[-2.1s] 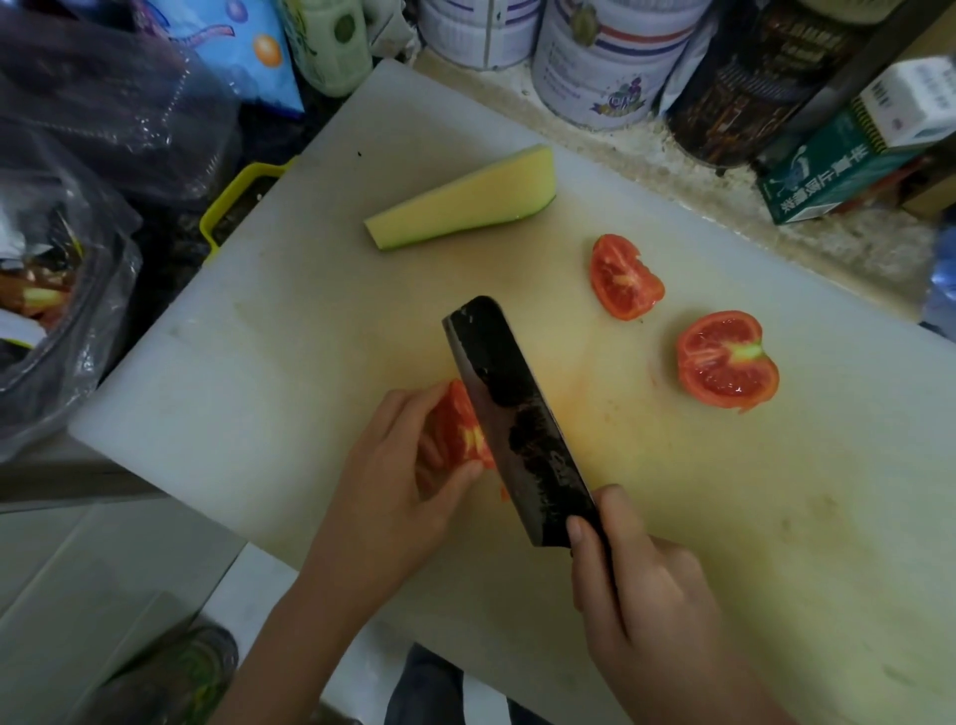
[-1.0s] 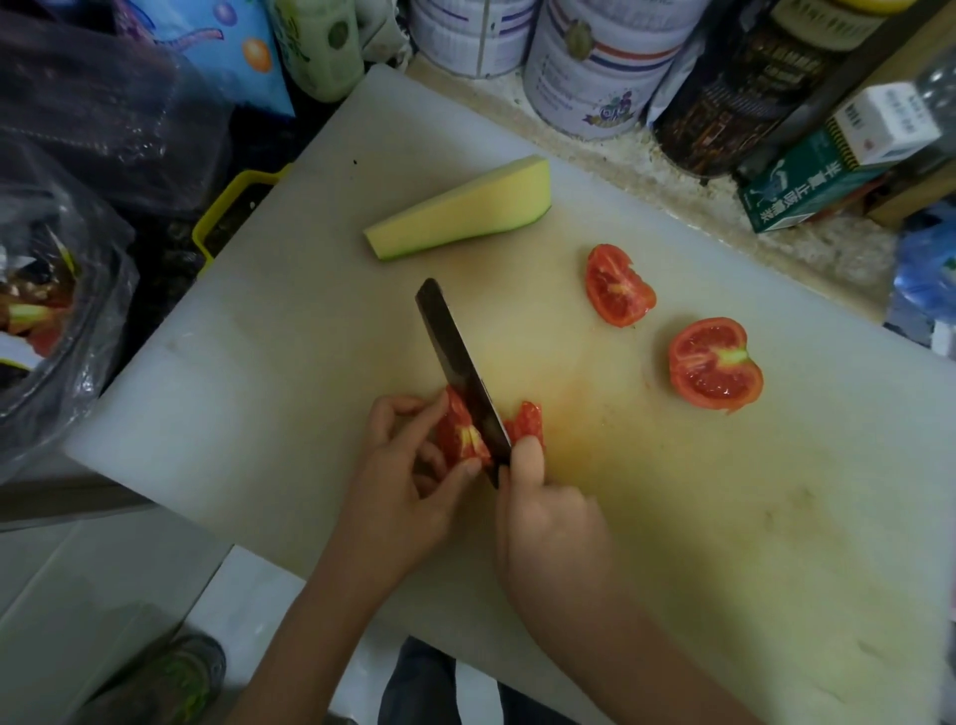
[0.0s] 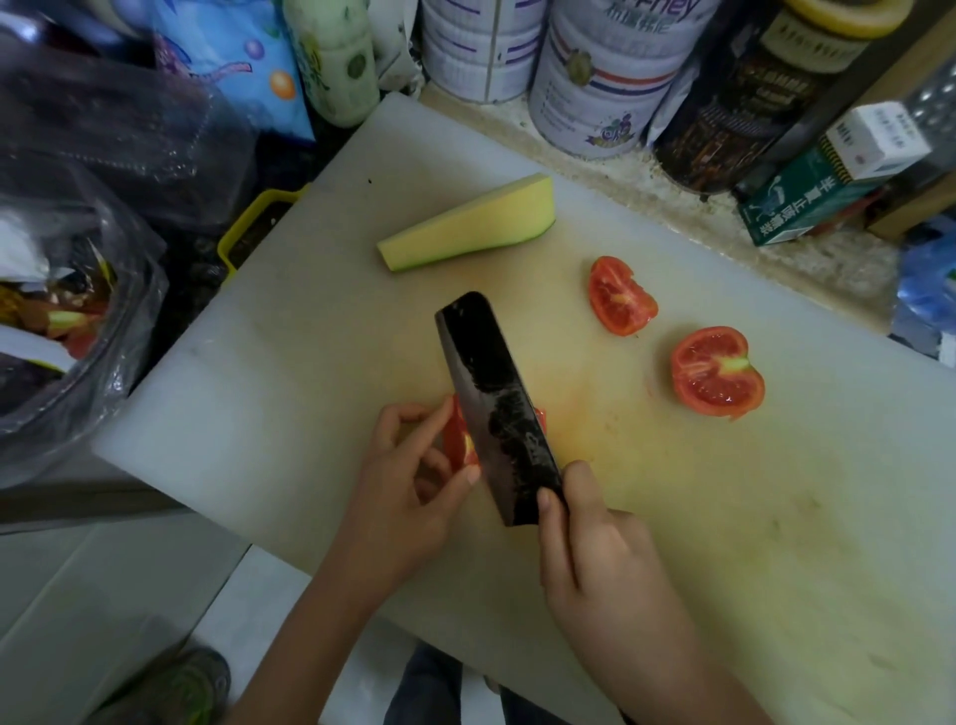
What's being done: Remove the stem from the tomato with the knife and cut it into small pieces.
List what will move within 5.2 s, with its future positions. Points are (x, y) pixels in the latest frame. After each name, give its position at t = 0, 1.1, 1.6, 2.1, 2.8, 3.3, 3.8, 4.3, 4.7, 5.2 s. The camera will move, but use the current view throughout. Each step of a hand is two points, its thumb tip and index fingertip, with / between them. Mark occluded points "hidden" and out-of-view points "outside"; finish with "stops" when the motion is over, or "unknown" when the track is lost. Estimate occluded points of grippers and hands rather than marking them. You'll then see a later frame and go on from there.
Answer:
black kitchen cleaver: (500, 417) (491, 445) (501, 389) (486, 429) (467, 397) (482, 439) (585, 422) (595, 434) (635, 408) (625, 414)
tomato piece (wedge to dice): (460, 435) (466, 439) (461, 434) (466, 444) (486, 433) (502, 438) (494, 435) (506, 428) (507, 412) (531, 447)
left hand: (473, 468)/(455, 390) (474, 465)/(462, 398) (464, 467)/(454, 400) (457, 447)/(457, 415) (459, 444)/(457, 444) (454, 448)/(453, 441) (451, 432)/(453, 414) (566, 435)/(456, 371) (538, 409)/(468, 381) (542, 481)/(527, 410)
right hand: (529, 492)/(545, 509) (507, 543)/(522, 515) (522, 471)/(540, 488) (514, 520)/(525, 528) (498, 537)/(508, 481) (522, 549)/(517, 512) (606, 492)/(606, 506) (619, 504)/(631, 521) (669, 466)/(674, 483) (676, 471)/(665, 475)

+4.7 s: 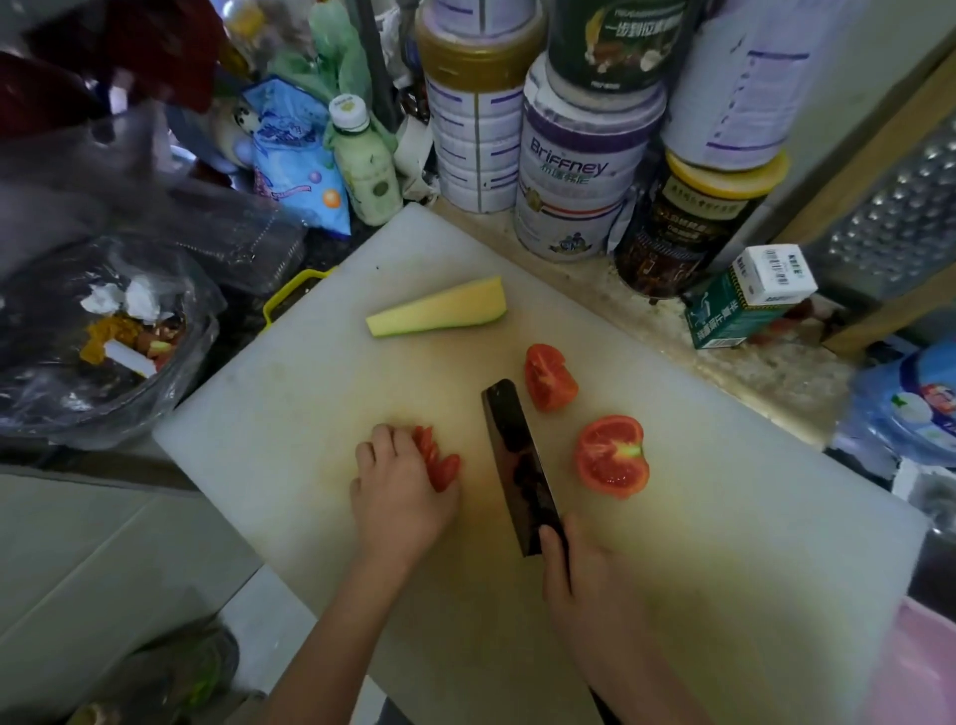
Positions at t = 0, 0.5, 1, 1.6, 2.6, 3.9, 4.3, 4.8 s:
black kitchen cleaver: (523, 472) (514, 476) (472, 480) (471, 475) (467, 475) (451, 487) (435, 448) (451, 452)
tomato piece (wedge to dice): (435, 459) (451, 492) (447, 499) (446, 502) (449, 500) (441, 504) (439, 500) (435, 508)
left hand: (459, 460)/(412, 429) (454, 521)/(455, 460) (450, 523)/(436, 470) (450, 521)/(439, 471) (444, 513)/(441, 484) (437, 515)/(435, 491) stops
right hand: (538, 526)/(543, 541) (539, 530)/(542, 535) (494, 553)/(513, 556) (488, 544)/(500, 555) (494, 610)/(499, 558) (471, 561)/(485, 566) (465, 533)/(472, 515) (481, 507)/(487, 519)

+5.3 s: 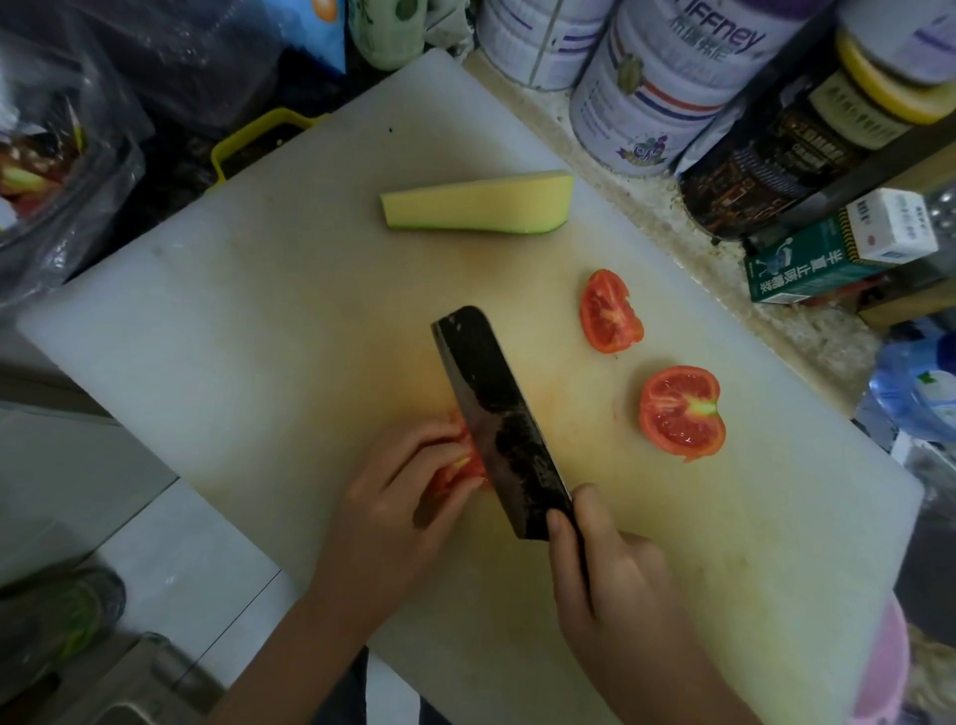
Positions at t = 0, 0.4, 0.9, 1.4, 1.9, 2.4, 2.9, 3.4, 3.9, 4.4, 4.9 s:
black kitchen cleaver: (502, 431) (491, 435) (475, 396) (504, 371) (494, 433) (475, 433) (453, 399) (488, 388) (472, 435) (432, 387) (448, 389)
tomato piece (wedge to dice): (463, 460) (470, 452) (477, 458) (475, 461) (462, 469) (466, 450) (491, 431) (450, 459) (455, 454) (482, 426) (444, 448)
left hand: (476, 473)/(465, 440) (467, 470)/(460, 451) (463, 466)/(460, 448) (460, 467)/(455, 449) (468, 483)/(461, 453) (459, 478)/(448, 471) (458, 476)/(445, 472) (466, 485)/(453, 459) (439, 476)/(433, 456) stops
right hand: (539, 520)/(555, 534) (533, 526)/(549, 543) (501, 489)/(514, 480) (535, 448)/(545, 473) (533, 533)/(543, 553) (515, 524)/(533, 538) (493, 489)/(507, 477) (527, 471)/(547, 501) (517, 521)/(527, 525) (477, 466)/(485, 462) (489, 464)/(500, 472)

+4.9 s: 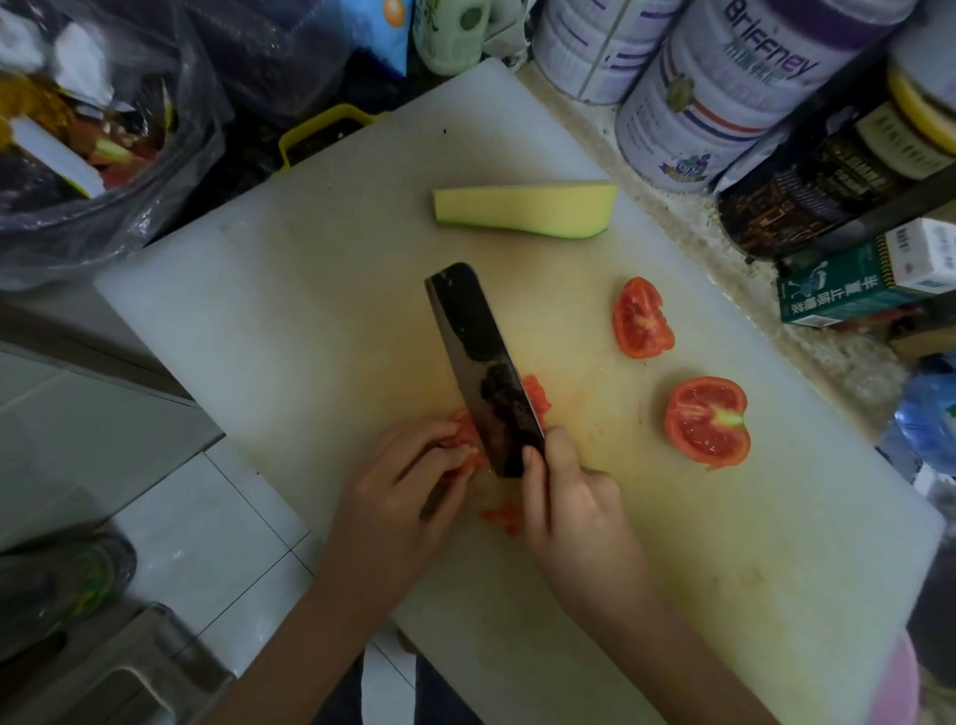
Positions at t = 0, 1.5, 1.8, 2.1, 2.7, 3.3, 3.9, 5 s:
black kitchen cleaver: (487, 377) (503, 361) (560, 405) (523, 428) (503, 439) (479, 445) (506, 418) (495, 396)
tomato piece (wedge to dice): (475, 435) (476, 435) (495, 433) (469, 448) (484, 438) (507, 427) (468, 448) (462, 443)
left hand: (466, 462)/(462, 447) (494, 496)/(481, 467) (491, 466)/(479, 452) (472, 475)/(455, 425) (461, 472)/(455, 452) (454, 472)/(452, 450) (457, 474)/(452, 447) (440, 482)/(447, 454)
right hand: (522, 451)/(530, 461) (537, 440)/(540, 446) (589, 494)/(598, 521) (563, 519)/(576, 546) (534, 533)/(547, 551) (497, 550)/(516, 545) (529, 515)/(542, 530) (516, 490)/(523, 489)

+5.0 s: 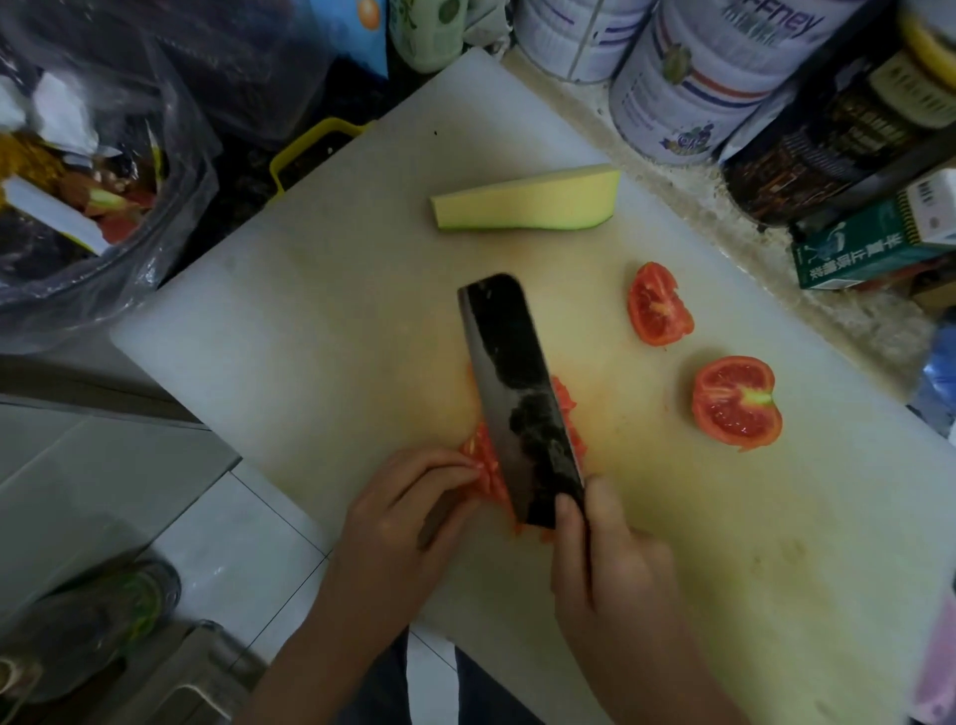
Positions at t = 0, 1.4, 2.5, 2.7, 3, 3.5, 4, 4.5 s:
black kitchen cleaver: (523, 408) (644, 481) (591, 467) (627, 472) (651, 471) (634, 479) (644, 466) (643, 483)
tomato piece (wedge to dice): (493, 456) (526, 443) (526, 443) (526, 443) (526, 443) (526, 443) (526, 443) (533, 450)
green zucchini wedge: (532, 202) (532, 202) (532, 202) (532, 202) (532, 202) (552, 199) (735, 246) (840, 411)
left hand: (475, 496)/(479, 467) (454, 417)/(438, 375) (507, 414)/(522, 376) (491, 385)/(505, 351) (501, 287)/(488, 242) (535, 234)/(525, 174) (694, 286)/(741, 206) (819, 417)/(848, 383)
right hand: (555, 503)/(561, 498) (652, 555)/(661, 594) (614, 559)/(625, 585) (635, 557)/(641, 598) (661, 553)/(661, 595) (641, 559)/(656, 599) (681, 526)/(660, 522) (681, 516)/(656, 489)

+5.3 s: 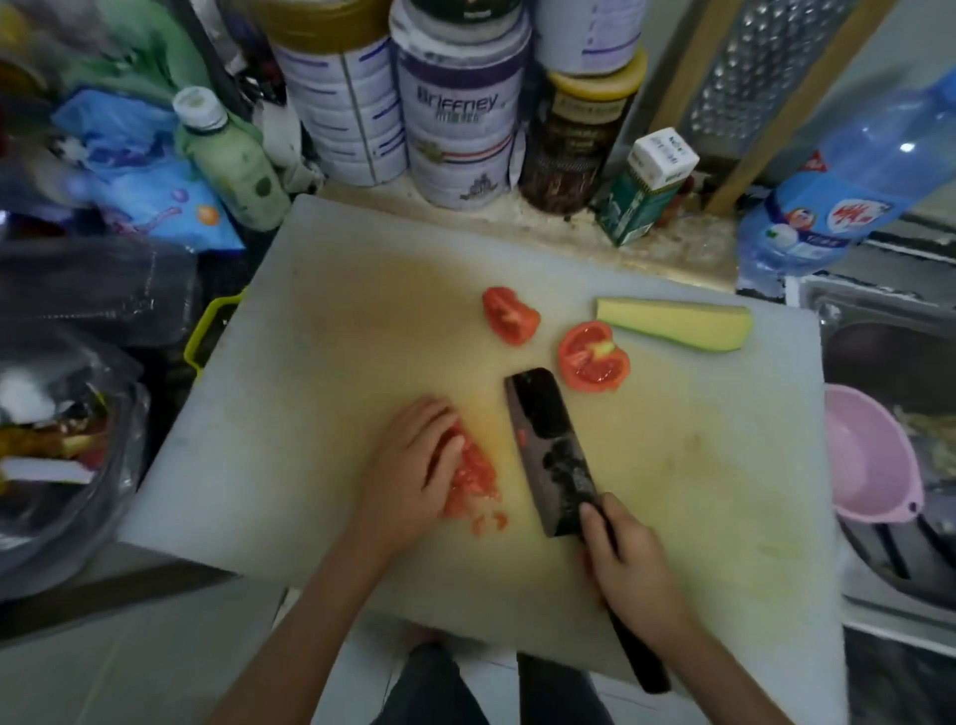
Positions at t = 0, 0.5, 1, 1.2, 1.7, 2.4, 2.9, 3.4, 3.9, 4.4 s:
black kitchen cleaver: (553, 459) (498, 502) (454, 445) (440, 357) (458, 263) (446, 340) (423, 458) (415, 296) (429, 303) (496, 341)
tomato piece (wedge to dice): (468, 472) (449, 447) (440, 401) (426, 319) (433, 249) (419, 266) stops
left hand: (458, 436)/(455, 415) (470, 448)/(473, 422) (455, 421)/(461, 391) (446, 324)/(442, 302) (438, 239)/(437, 226) (335, 280)/(343, 264) (280, 386)/(291, 361) (290, 403)/(298, 375) (300, 413)/(306, 381) (365, 385)/(376, 360)
right hand: (582, 505)/(580, 524) (485, 557)/(466, 576) (457, 498)/(438, 529) (450, 398)/(434, 426) (469, 288)/(467, 316) (498, 380)/(504, 396) (477, 460)/(494, 466) (456, 323)/(469, 325) (474, 331)/(486, 331) (522, 399)/(526, 402)

